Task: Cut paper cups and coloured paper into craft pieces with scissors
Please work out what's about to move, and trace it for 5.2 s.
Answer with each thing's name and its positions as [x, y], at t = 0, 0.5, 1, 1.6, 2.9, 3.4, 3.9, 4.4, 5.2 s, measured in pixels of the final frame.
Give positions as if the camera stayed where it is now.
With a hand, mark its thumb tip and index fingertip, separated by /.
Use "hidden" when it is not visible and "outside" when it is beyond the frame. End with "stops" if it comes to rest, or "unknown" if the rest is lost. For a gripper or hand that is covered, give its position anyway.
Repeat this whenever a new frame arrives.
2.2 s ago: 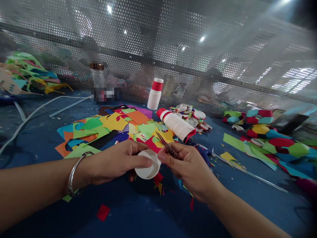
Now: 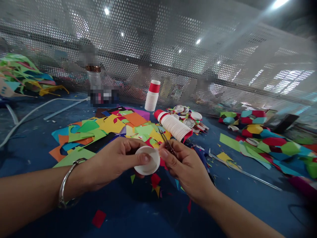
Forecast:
white paper cup base: [147, 161] [146, 152] [148, 159] [145, 153] [146, 149] [143, 144] stops
red-handled snip scissors: [168, 146] [158, 147] [160, 154] [162, 149] [171, 147] [157, 159] [157, 161] [157, 159] [157, 156]
left hand: [157, 157]/[157, 158] [151, 152]/[154, 152] [154, 157]/[158, 158] [150, 155]/[152, 147] [149, 168]/[152, 140] [143, 155]/[146, 134] [146, 158]/[148, 137] [145, 155]/[147, 134] [140, 155]/[151, 137]
right hand: [157, 152]/[159, 154] [158, 153]/[159, 161] [157, 160]/[165, 170] [162, 150]/[169, 167] [160, 148]/[160, 152] [150, 162]/[160, 173] [151, 162]/[164, 176] [151, 161]/[164, 176] [155, 157]/[164, 174]

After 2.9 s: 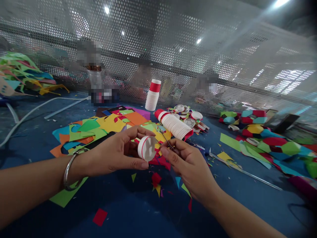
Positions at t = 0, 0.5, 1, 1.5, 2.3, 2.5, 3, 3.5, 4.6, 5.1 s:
white paper cup base: [147, 148] [144, 143] [144, 145] [143, 143] [144, 144] [144, 145] [141, 158] [141, 178] [145, 163] [145, 162]
red-handled snip scissors: [171, 147] [157, 159] [158, 160] [157, 159] [158, 156] [158, 157] [162, 152] [160, 160] [165, 154] [160, 158]
left hand: [150, 167]/[153, 140] [144, 155]/[146, 133] [147, 158]/[148, 136] [146, 154]/[148, 134] [141, 154]/[152, 137] [140, 152]/[153, 137] [147, 152]/[145, 161] [152, 177]/[147, 186] [156, 161]/[147, 171] [150, 162]/[145, 170]
right hand: [161, 147]/[161, 151] [151, 161]/[161, 172] [152, 161]/[164, 176] [152, 161]/[165, 175] [155, 156]/[164, 173] [155, 157]/[166, 175] [154, 157]/[164, 166] [148, 163]/[152, 169] [155, 159]/[160, 164] [153, 164]/[158, 170]

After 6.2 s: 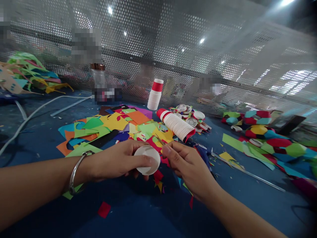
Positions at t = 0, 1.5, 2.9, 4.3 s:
white paper cup base: [148, 160] [148, 140] [147, 143] [144, 154]
red-handled snip scissors: [165, 145] [166, 150] [161, 155] [164, 152]
left hand: [159, 161]/[154, 167] [152, 151]/[156, 132] [151, 153]/[156, 134] [152, 149]/[151, 155]
right hand: [163, 145]/[168, 161] [159, 152]/[168, 165] [157, 156]/[169, 173] [159, 154]/[167, 168]

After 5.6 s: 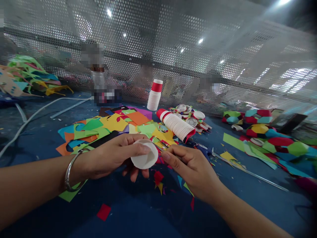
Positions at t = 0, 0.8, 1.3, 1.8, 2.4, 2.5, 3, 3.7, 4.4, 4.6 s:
white paper cup base: [145, 154] [146, 169] [142, 167] [146, 172] [143, 170] [145, 164] [137, 174] [138, 161] [141, 155] [145, 153]
red-handled snip scissors: [163, 151] [168, 145] [168, 146] [169, 143] [171, 147] [171, 147] [172, 146] [175, 163] [180, 166] [187, 181]
left hand: [152, 148]/[152, 155] [158, 158]/[148, 171] [148, 158]/[145, 166] [153, 162]/[150, 162] [150, 159]/[147, 158] [151, 158]/[148, 154] [148, 165]/[145, 164] [149, 151]/[145, 151] [149, 146]/[146, 148] [151, 147]/[151, 146]
right hand: [161, 153]/[172, 170] [166, 145]/[175, 162] [163, 147]/[170, 159] [163, 146]/[172, 157] [163, 148]/[177, 159] [163, 148]/[177, 159] [164, 148]/[178, 158] [166, 164]/[175, 168] [172, 169]/[180, 170] [178, 179]/[186, 182]

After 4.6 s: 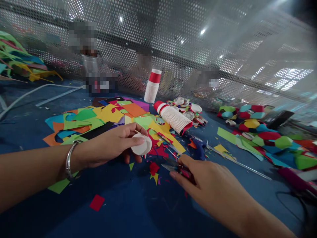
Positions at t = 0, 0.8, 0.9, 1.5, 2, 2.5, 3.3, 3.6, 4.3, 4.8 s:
white paper cup base: [141, 145] [141, 163] stops
red-handled snip scissors: [183, 172] [177, 182] [180, 186] [182, 188] [182, 188] [182, 188] [182, 188] [182, 188] [184, 191] [186, 181]
light green paper sheet: [60, 184] [60, 184] [60, 184] [60, 184] [60, 184] [59, 168] [148, 151] [153, 148] [131, 112] [134, 115]
left hand: [148, 138]/[148, 137] [142, 167]/[146, 156] [141, 163]/[142, 153] [110, 114]/[111, 114] [89, 138]/[97, 133] [80, 143]/[82, 142] [149, 130]/[145, 119] [154, 139]/[153, 132] [138, 121]/[138, 112] [139, 118]/[141, 116]
right hand: [174, 170]/[182, 173] [177, 172]/[180, 180] [177, 168]/[180, 177] [177, 137]/[179, 143] [179, 134]/[180, 138] [179, 134]/[182, 141] [160, 146]/[169, 159] [165, 141]/[171, 154] [170, 178]/[183, 184] [180, 170]/[190, 176]

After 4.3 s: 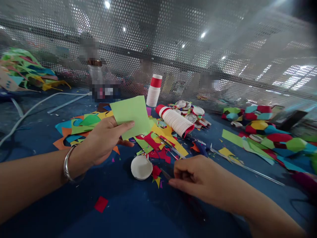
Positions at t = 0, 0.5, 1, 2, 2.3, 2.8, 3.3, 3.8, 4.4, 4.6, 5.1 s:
red-handled snip scissors: [186, 194] [187, 184] [183, 154] [183, 148] [184, 148] [182, 147] [185, 145] [185, 146] [178, 145] [181, 140] [174, 140]
light green paper sheet: [132, 117] [135, 120] [138, 122] [142, 123] [147, 128] [150, 138] [152, 133] [150, 150] [144, 168] [145, 148] [146, 137]
left hand: [140, 125]/[140, 117] [140, 123]/[143, 120] [144, 126]/[148, 122] [144, 128]/[147, 128] [151, 134]/[153, 136] [153, 139]/[156, 138] [149, 133]/[148, 125] [157, 148]/[161, 149] [148, 159]/[154, 156] [146, 138]/[147, 134] [146, 134]/[147, 131]
right hand: [171, 181]/[185, 188] [182, 174]/[192, 180] [185, 140]/[185, 149] [179, 136]/[178, 139] [176, 138]/[181, 147] [169, 142]/[174, 150] [173, 140]/[175, 147] [171, 141]/[177, 152] [167, 146]/[172, 156] [177, 138]/[177, 154] [174, 139]/[172, 148]

